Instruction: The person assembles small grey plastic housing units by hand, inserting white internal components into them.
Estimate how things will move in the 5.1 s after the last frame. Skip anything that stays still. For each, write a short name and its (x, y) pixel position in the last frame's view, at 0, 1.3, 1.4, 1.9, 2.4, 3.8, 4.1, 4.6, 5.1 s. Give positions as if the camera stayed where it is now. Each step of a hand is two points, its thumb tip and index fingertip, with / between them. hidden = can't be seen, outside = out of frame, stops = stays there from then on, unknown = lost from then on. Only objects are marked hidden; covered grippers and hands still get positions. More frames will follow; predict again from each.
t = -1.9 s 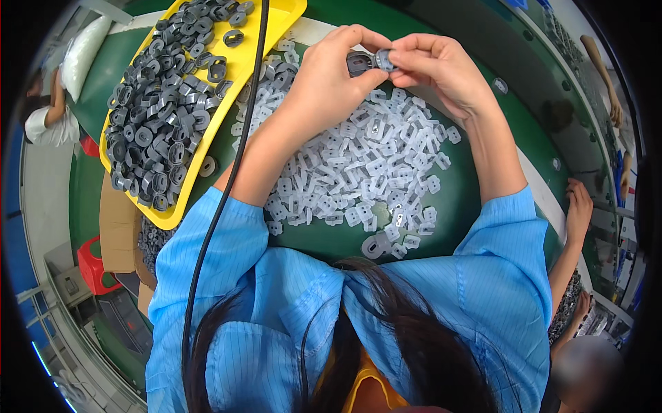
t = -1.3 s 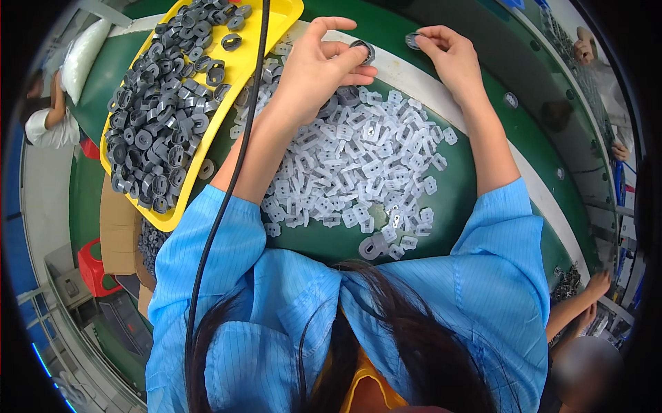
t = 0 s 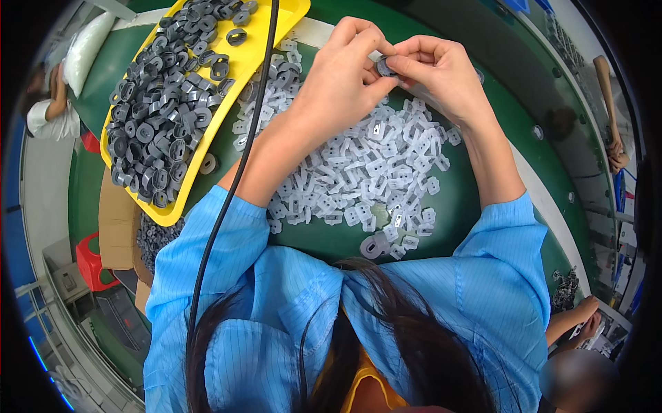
grey plastic housing: (386, 66) (456, 58) stops
grey plastic housing: hidden (366, 72) (364, 61) (375, 55) (390, 69) (465, 57) stops
white plastic insert: hidden hidden hidden hidden hidden hidden (391, 91) (380, 79) (383, 73)
left hand: (388, 78)/(386, 51) (371, 86)/(366, 62) (372, 75)/(365, 49) (386, 74)/(376, 46) (385, 84)/(393, 53) (263, 38)/(256, 30) (361, 45)/(354, 32) (372, 56)/(363, 34) (369, 73)/(374, 37)
right hand: (388, 60)/(389, 57) (392, 94)/(386, 83) (390, 79)/(386, 73) (384, 52)/(387, 53) (395, 67)/(393, 64) (379, 56)/(381, 48) (399, 92)/(401, 81) (390, 94)/(390, 81) (393, 86)/(395, 79)

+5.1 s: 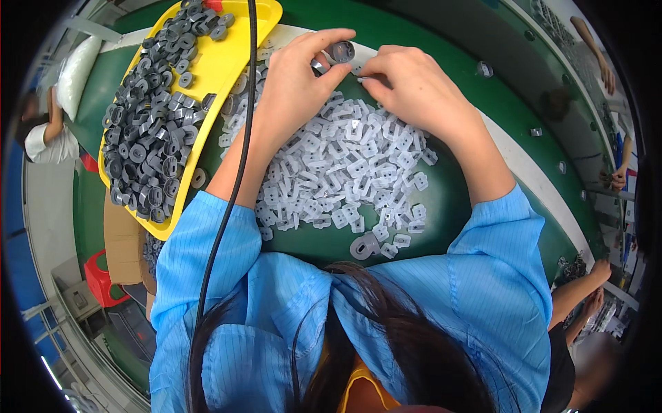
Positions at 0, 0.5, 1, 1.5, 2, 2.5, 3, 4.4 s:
grey plastic housing: (341, 51) (346, 61) (357, 66) (411, 40) (551, 143) stops
grey plastic housing: (320, 65) (326, 71) (335, 75) (339, 65) (319, 46) (350, 51) (354, 56) (438, 37)
white plastic insert: hidden hidden hidden hidden (356, 68) (354, 41) (354, 42) hidden
left hand: (345, 72)/(345, 36) (352, 79)/(354, 47) (362, 84)/(360, 51) (346, 75)/(338, 48) (322, 35)/(330, 26) (354, 60)/(353, 39) (337, 43)/(361, 50) (287, 17)/(308, 20)
right hand: (370, 83)/(372, 75) (363, 64)/(369, 52) (367, 62)/(367, 58) (411, 41)/(416, 36) (369, 75)/(353, 66) (366, 44)/(366, 45) (373, 49)/(378, 39) (418, 31)/(428, 21)

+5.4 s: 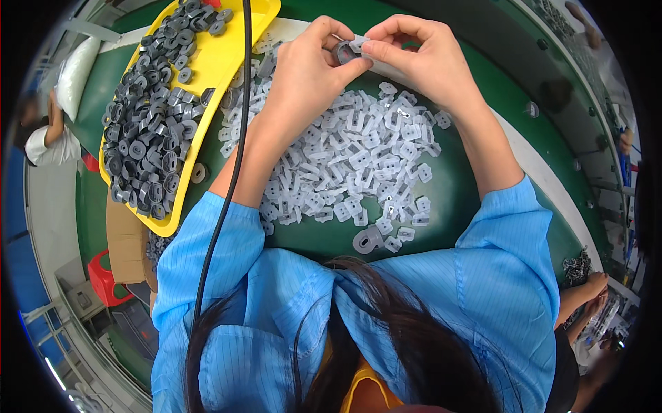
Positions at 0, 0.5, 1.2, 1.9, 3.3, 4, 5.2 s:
grey plastic housing: (526, 100) (578, 176) stops
grey plastic housing: (346, 52) (351, 47) (366, 58) (552, 130) stops
grey plastic housing: hidden hidden hidden (320, 49) (352, 48) (358, 61) (373, 33)
left hand: (365, 63)/(355, 37) (359, 61)/(348, 38) (369, 77)/(372, 48) (322, 55)/(325, 38) (363, 60)/(356, 36) (366, 73)/(367, 50) (326, 53)/(343, 16)
right hand: (365, 51)/(369, 46) (361, 49)/(365, 45) (374, 62)/(373, 54) (405, 78)/(382, 68) (364, 45)/(372, 42) (370, 58)/(366, 56) (375, 33)/(376, 25)

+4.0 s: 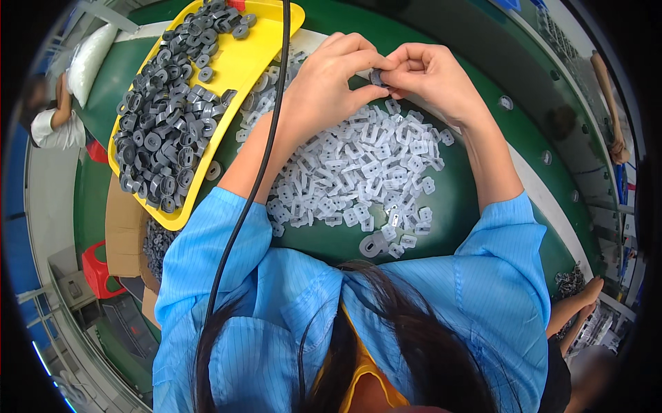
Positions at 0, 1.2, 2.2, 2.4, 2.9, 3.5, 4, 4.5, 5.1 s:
grey plastic housing: (378, 76) (391, 50) hidden hidden hidden hidden (498, 103) stops
grey plastic housing: hidden hidden (372, 53) (370, 50) (378, 64) (373, 65) (436, 45) (491, 84) (491, 84)
grey plastic housing: hidden hidden hidden hidden hidden hidden (360, 58) (337, 36) (364, 45)
white plastic insert: hidden hidden (382, 52) (367, 52) hidden hidden hidden hidden hidden
left hand: (382, 87)/(385, 66) (348, 66)/(366, 33) (377, 69)/(367, 41) (380, 67)/(362, 40) (377, 80)/(380, 50) (375, 84)/(391, 54) (354, 73)/(353, 51) (315, 26)/(339, 28) (349, 37)/(364, 43)
right hand: (386, 74)/(383, 71) (392, 50)/(393, 42) (391, 53)/(389, 59) (377, 56)/(380, 54) (382, 65)/(381, 58) (375, 65)/(368, 46) (414, 42)/(419, 33) (364, 89)/(373, 86) (372, 51)/(377, 47)

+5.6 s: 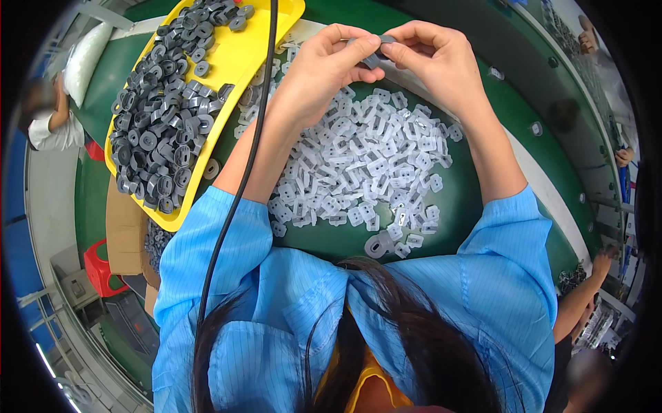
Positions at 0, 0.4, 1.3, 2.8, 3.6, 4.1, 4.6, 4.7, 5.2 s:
grey plastic housing: (385, 44) (409, 38) hidden (533, 120) stops
grey plastic housing: hidden (347, 40) (401, 49) (374, 53) (431, 59) (416, 56) (411, 60) (412, 46) (539, 112)
grey plastic housing: hidden hidden (359, 64) (343, 53) (371, 56) (373, 54) (364, 47) (355, 38) (341, 40)
left hand: (367, 36)/(378, 41) (348, 30)/(364, 24) (366, 43)/(375, 47) (364, 68)/(354, 39) (385, 72)/(383, 43) (385, 74)/(388, 44) (378, 68)/(382, 35) (369, 57)/(370, 29) (355, 54)/(350, 28)
right hand: (386, 52)/(383, 36) (411, 42)/(409, 33) (390, 51)/(388, 42) (390, 69)/(386, 61) (392, 58)/(397, 56) (392, 58)/(388, 52) (389, 60)/(383, 49) (400, 46)/(396, 37) (388, 73)/(402, 71)

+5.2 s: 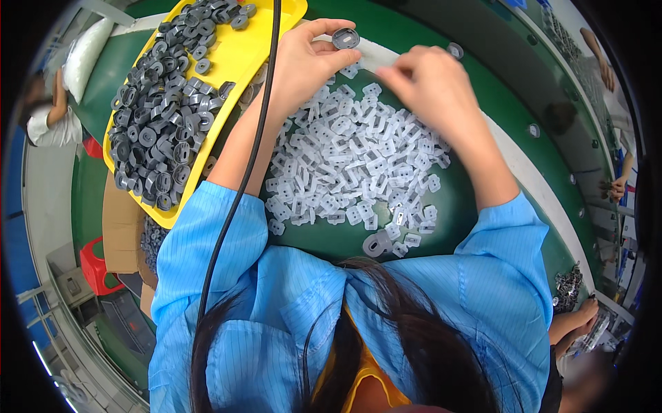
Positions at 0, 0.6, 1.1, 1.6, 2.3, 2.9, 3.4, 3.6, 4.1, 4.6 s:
grey plastic housing: (345, 39) (372, 56) (390, 76) hidden hidden hidden hidden hidden hidden hidden
handful of grey plastic housings: hidden hidden hidden hidden outside (348, 49) (354, 54) (364, 60) (374, 60) (374, 59)
white plastic insert: hidden hidden hidden hidden hidden (380, 71) (396, 41) (382, 51) (388, 58) hidden
left hand: (360, 54)/(355, 28) (387, 67)/(373, 41) (391, 88)/(399, 62) (398, 79)/(401, 46) (252, 6)/outside (359, 37)/(363, 31) (359, 60)/(350, 38) (366, 70)/(362, 45) (378, 75)/(372, 45) (381, 71)/(366, 50)
right hand: (391, 73)/(405, 73) (379, 60)/(381, 57) (397, 74)/(395, 71) (397, 59)/(394, 54) (445, 30)/(448, 18) (383, 77)/(381, 62) (402, 47)/(397, 43) (389, 56)/(388, 52) (394, 60)/(395, 60) (387, 59)/(393, 59)

